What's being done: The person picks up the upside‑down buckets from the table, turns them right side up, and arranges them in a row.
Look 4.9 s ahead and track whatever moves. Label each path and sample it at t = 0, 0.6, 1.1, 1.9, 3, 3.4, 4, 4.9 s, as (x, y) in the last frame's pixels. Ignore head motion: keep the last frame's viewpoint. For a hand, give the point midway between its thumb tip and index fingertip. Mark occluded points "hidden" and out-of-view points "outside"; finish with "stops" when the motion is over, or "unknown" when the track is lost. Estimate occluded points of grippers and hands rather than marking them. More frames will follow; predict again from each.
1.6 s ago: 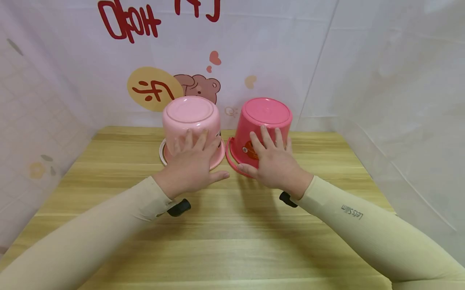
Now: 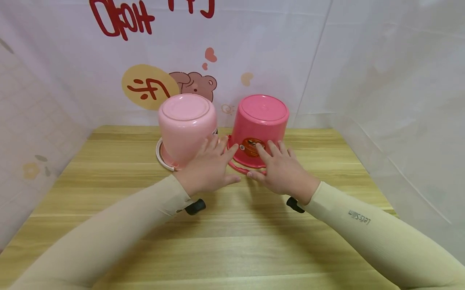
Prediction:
left hand: (240, 162) (247, 171) (247, 172) (244, 175) (245, 173) (246, 172) (248, 171) (245, 161)
right hand: (253, 160) (258, 170) (259, 172) (258, 176) (259, 178) (258, 178) (258, 174) (261, 165)

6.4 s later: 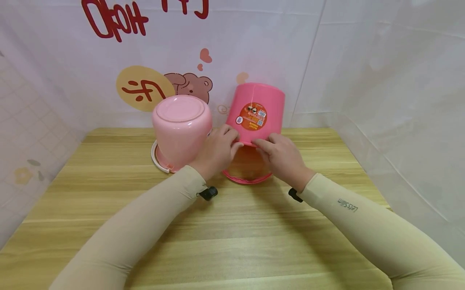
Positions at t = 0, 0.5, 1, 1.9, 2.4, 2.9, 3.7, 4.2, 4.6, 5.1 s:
dark pink bucket: (254, 125) (254, 123) (254, 123) (254, 126) (254, 130) (252, 141) (253, 144) (255, 142) (255, 139) (255, 137)
left hand: (241, 142) (241, 136) (241, 131) (243, 127) (242, 122) (242, 120) (237, 118) (235, 115) (233, 112) (231, 108)
right hand: (255, 147) (257, 141) (258, 137) (260, 133) (264, 130) (264, 129) (274, 119) (279, 113) (283, 113) (286, 113)

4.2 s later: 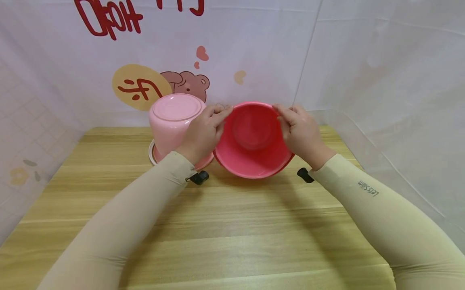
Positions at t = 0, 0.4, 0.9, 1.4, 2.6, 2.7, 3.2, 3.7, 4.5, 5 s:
dark pink bucket: (252, 140) (253, 137) (252, 136) (254, 130) (254, 127) (254, 128) (256, 128) stops
left hand: (232, 113) (230, 110) (228, 106) (227, 104) (227, 106) (227, 108) (233, 116) (231, 116) (239, 125) (239, 123)
right hand: (276, 111) (280, 111) (283, 111) (283, 106) (282, 103) (283, 104) (285, 106) (277, 121) (277, 124) (274, 121)

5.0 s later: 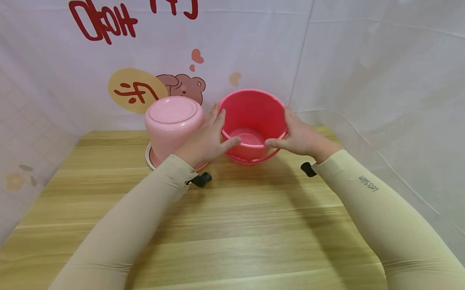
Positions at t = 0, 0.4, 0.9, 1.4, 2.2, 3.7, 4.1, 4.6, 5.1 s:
right hand: (268, 122) (267, 122) (268, 119) (266, 117) (267, 116) (269, 112) stops

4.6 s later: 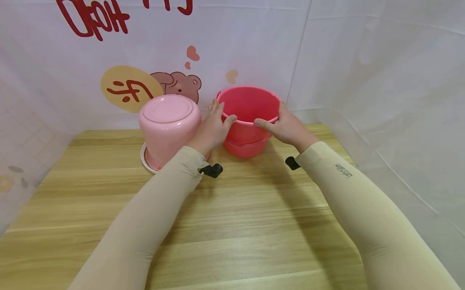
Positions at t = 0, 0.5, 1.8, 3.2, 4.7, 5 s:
left hand: (231, 108) (230, 108) (184, 167) (154, 177) stops
right hand: (264, 109) (265, 109) (209, 151) (196, 177) (196, 177) unknown

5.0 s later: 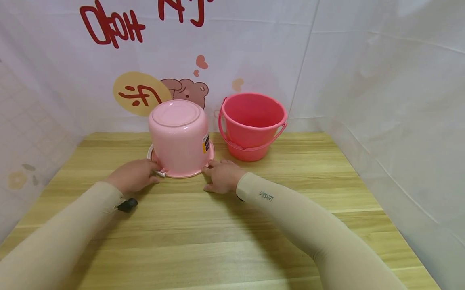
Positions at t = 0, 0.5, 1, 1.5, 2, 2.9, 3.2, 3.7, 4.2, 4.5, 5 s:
light pink bucket: (180, 139) (180, 139) (180, 139) (180, 139) (180, 136) (180, 132) (179, 129) (180, 125) stops
left hand: (160, 180) (158, 178) (157, 178) (158, 178) (155, 173) (152, 167) (151, 163) (150, 157) (149, 154) (150, 148) (147, 140)

